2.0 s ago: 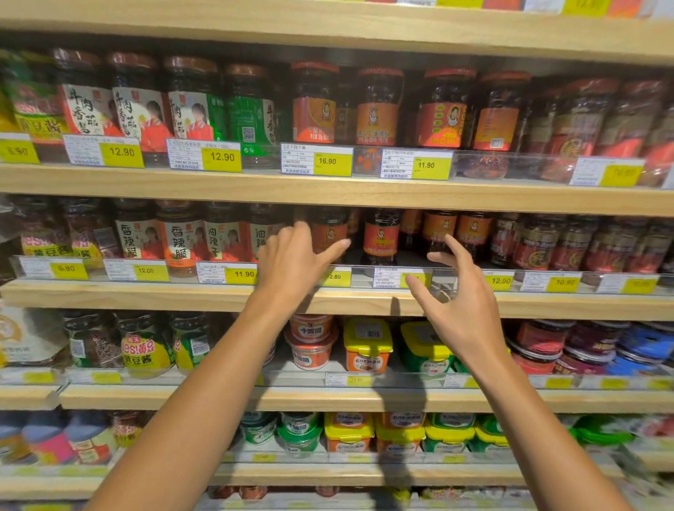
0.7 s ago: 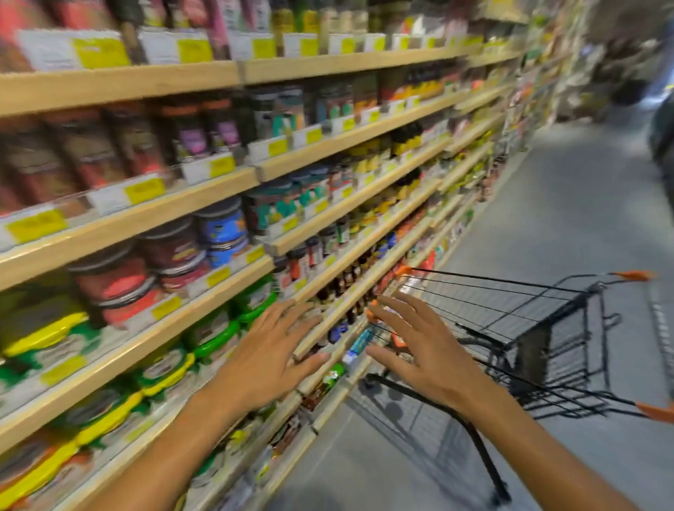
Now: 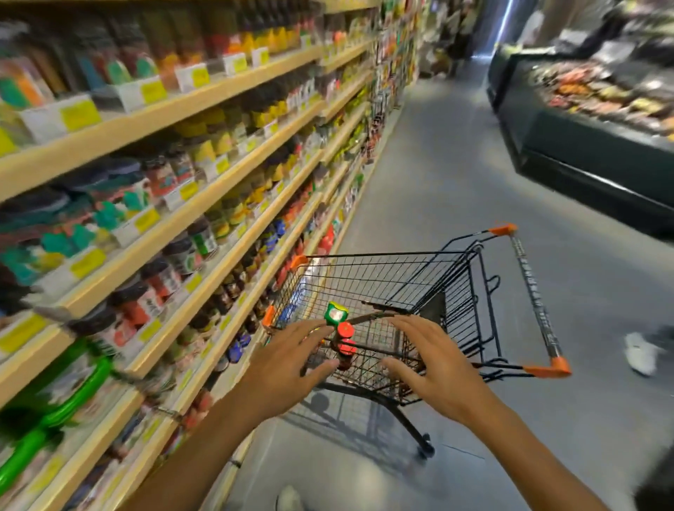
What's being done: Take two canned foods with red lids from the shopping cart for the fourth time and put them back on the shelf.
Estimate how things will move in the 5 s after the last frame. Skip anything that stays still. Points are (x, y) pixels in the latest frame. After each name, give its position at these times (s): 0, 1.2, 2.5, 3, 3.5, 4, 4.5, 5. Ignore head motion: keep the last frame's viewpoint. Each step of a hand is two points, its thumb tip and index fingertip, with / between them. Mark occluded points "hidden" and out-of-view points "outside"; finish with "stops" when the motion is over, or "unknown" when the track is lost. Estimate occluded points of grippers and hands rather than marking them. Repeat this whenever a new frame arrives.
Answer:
red-lidded chili sauce jar: (345, 332) (345, 332) (344, 330) (345, 335) (334, 274) (282, 210) (164, 248) hidden
red-lidded chili sauce jar: (347, 352) (347, 352) (370, 347) (376, 341) (377, 280) (335, 216) (243, 201) outside
left hand: (337, 360)/(335, 324) (331, 297)/(333, 289) (340, 340)/(339, 321) (348, 347)/(346, 329) (344, 288)/(333, 273) (300, 230)/(280, 210) (205, 260)/(148, 246) unknown
right hand: (386, 359)/(390, 318) (354, 311)/(364, 308) (364, 356)/(369, 343) (370, 351)/(376, 335) (369, 289)/(376, 280) (331, 232)/(332, 216) (249, 231)/(238, 196) outside

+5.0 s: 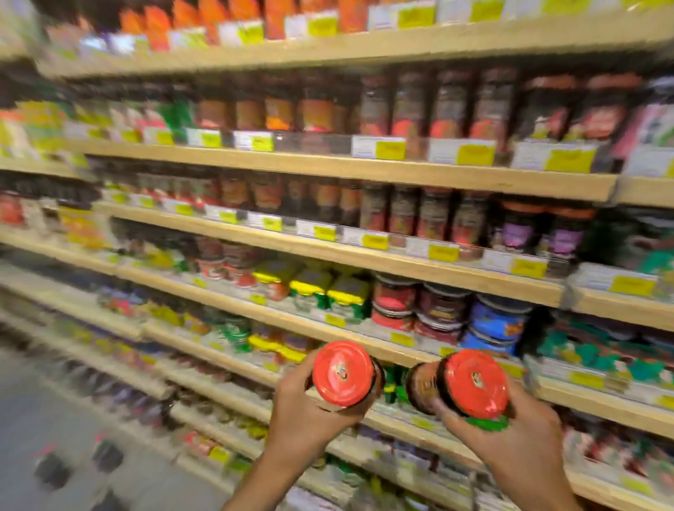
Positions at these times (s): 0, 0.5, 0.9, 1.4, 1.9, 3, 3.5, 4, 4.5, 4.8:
red-lidded chili sauce jar: (347, 376) (222, 349) (212, 287) (205, 237) (181, 208) (231, 199) (248, 197) (268, 199) (284, 193) (295, 191)
red-lidded chili sauce jar: (461, 385) (335, 347) (292, 284) (265, 247) (241, 221) (318, 200) stops
left hand: (378, 414)/(352, 368) (261, 372)/(232, 334) (238, 307)/(219, 276) (226, 262)/(217, 231) (202, 231)/(195, 203) (249, 216)/(241, 181) (264, 214)/(253, 177) (280, 216)/(272, 181) (295, 208)/(286, 195) (303, 192)/(286, 196)
right hand: (451, 405)/(468, 365) (307, 382)/(338, 325) (268, 303)/(298, 276) (247, 267)/(274, 232) (226, 234)/(253, 215) (300, 206)/(325, 192) (311, 193)/(327, 212) (293, 213)/(336, 192) (298, 255)/(323, 224) (300, 257)/(323, 228)

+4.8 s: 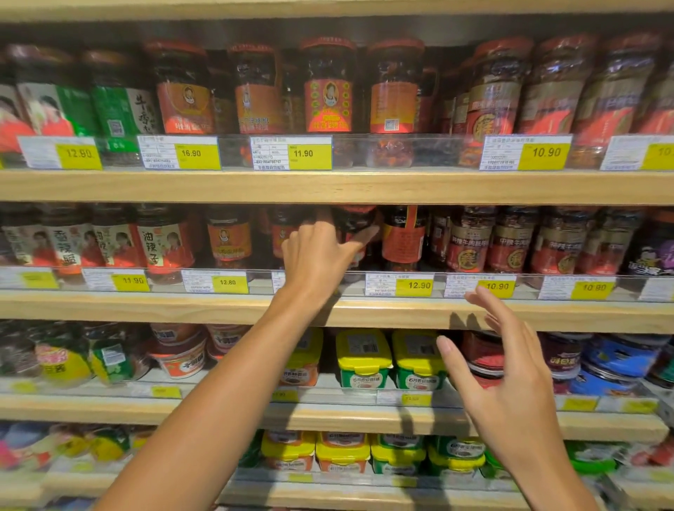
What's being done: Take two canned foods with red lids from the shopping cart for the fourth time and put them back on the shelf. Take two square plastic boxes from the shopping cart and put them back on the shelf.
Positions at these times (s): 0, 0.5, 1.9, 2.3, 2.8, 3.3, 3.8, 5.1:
left hand: (369, 227)/(328, 236) (354, 257)/(316, 242) outside unknown
right hand: (443, 349)/(471, 293) (431, 353)/(453, 296) outside unknown

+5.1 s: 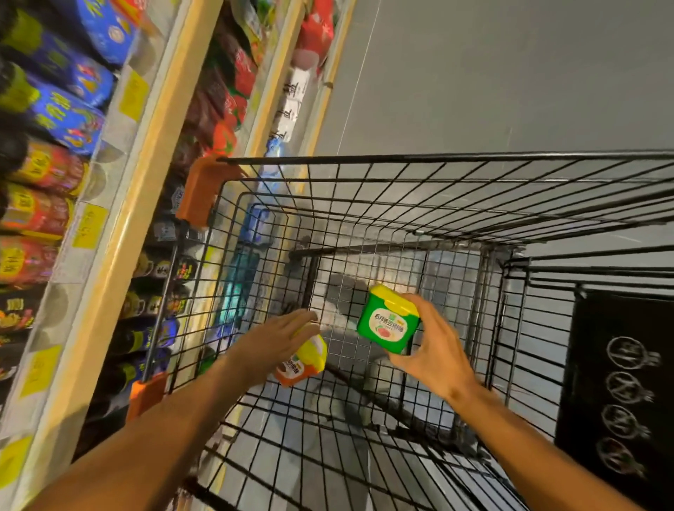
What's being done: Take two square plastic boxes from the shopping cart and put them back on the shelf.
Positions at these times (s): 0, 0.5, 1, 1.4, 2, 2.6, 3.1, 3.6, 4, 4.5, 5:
green square tub with yellow lid: (389, 319) (387, 329) (466, 467) hidden hidden hidden hidden hidden hidden hidden hidden
orange square tub with yellow lid: (302, 359) (308, 353) (89, 439) hidden hidden hidden hidden hidden hidden hidden hidden
left hand: (280, 358)/(322, 317) (294, 380)/(312, 320) outside/(13, 333) unknown
right hand: (387, 357)/(400, 298) (389, 370)/(402, 305) unknown

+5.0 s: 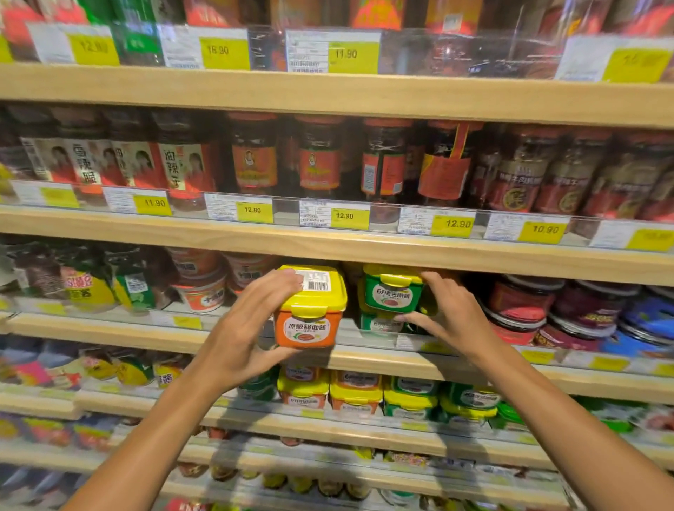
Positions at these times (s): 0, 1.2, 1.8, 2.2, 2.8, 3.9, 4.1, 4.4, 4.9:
orange square tub with yellow lid: (310, 309) (315, 327) (307, 311) (314, 296) (307, 277) stops
left hand: (307, 345)/(297, 279) (311, 354)/(304, 294) (304, 341)/(298, 278) (314, 326)/(283, 262) (296, 302)/(290, 280) (306, 331)/(313, 298) (314, 335)/(321, 303) (316, 335)/(322, 302) (276, 277)/(286, 242)
right hand: (400, 316)/(415, 274) (380, 357)/(411, 301) (313, 326)/(347, 283) (319, 310)/(356, 274) (312, 284)/(331, 277) (336, 355)/(356, 314) (358, 347)/(380, 308) (357, 346)/(378, 306) (332, 300)/(343, 254)

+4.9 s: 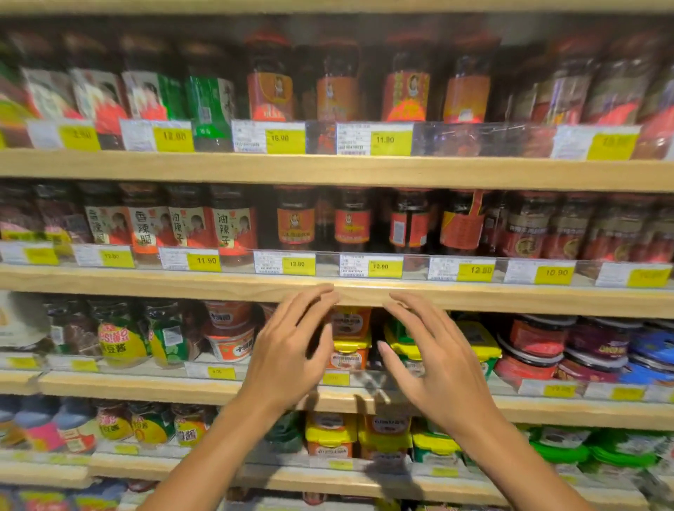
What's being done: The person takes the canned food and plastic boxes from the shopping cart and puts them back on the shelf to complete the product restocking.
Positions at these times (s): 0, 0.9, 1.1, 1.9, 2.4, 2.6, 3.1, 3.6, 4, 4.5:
left hand: (328, 324)/(336, 293) (308, 263)/(305, 245) (308, 264)/(305, 246) (430, 263)/(425, 236) (430, 261)/(417, 238) (432, 260)/(417, 236) (416, 248)/(406, 226) (380, 150)/(388, 125) (414, 127)/(415, 102) (427, 132)/(421, 100)
right hand: (383, 344)/(388, 301) (325, 267)/(340, 244) (323, 265)/(341, 244) (465, 265)/(471, 251) (465, 261)/(461, 250) (464, 259)/(461, 248) (465, 257)/(461, 239) (445, 156)/(447, 134) (472, 123)/(475, 101) (448, 123)/(449, 95)

